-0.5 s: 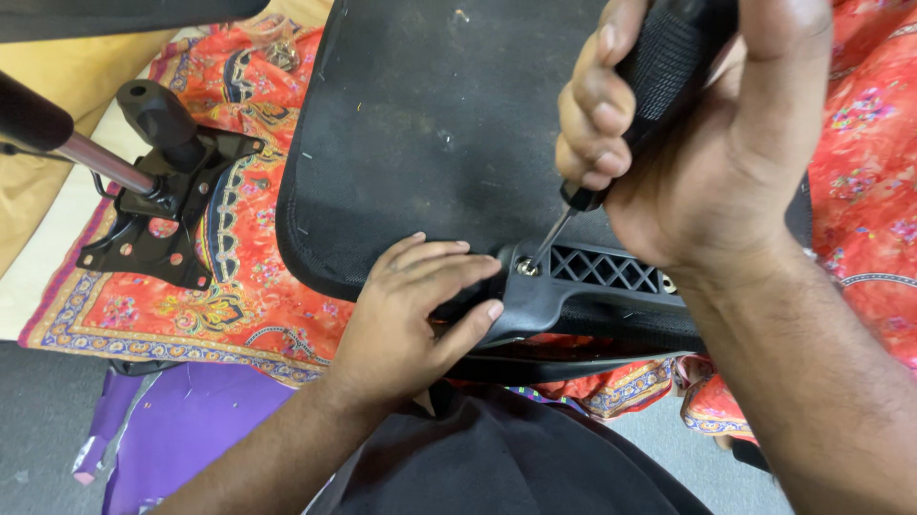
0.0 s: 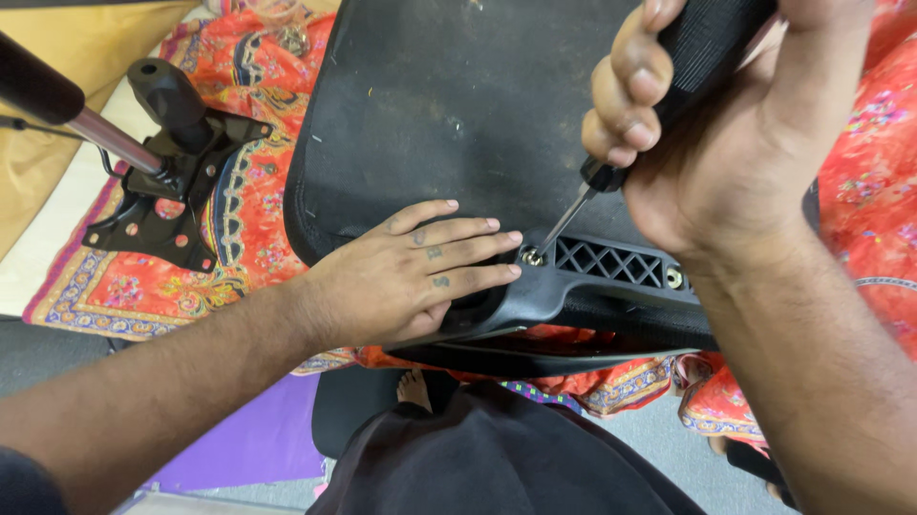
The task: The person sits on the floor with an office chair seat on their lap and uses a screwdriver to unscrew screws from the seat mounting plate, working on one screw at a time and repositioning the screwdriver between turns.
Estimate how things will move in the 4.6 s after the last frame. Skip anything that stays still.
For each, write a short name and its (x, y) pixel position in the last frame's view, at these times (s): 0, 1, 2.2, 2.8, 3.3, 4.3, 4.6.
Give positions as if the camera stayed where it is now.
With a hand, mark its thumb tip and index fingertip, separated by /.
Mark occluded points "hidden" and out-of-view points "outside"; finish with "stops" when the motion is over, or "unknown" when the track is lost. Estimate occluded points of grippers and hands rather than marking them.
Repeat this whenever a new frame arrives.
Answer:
black-handled screwdriver: (662, 103) (668, 104) (669, 141) (655, 141) (653, 142) (638, 123) (622, 114)
left hand: (437, 305)/(511, 270) (503, 346)/(529, 265) (519, 318)/(528, 264) stops
right hand: (857, 18)/(679, 91) outside/(680, 61) (862, 15)/(663, 95) outside/(687, 65) (809, 31)/(705, 41) (631, 103)/outside (613, 117)/outside

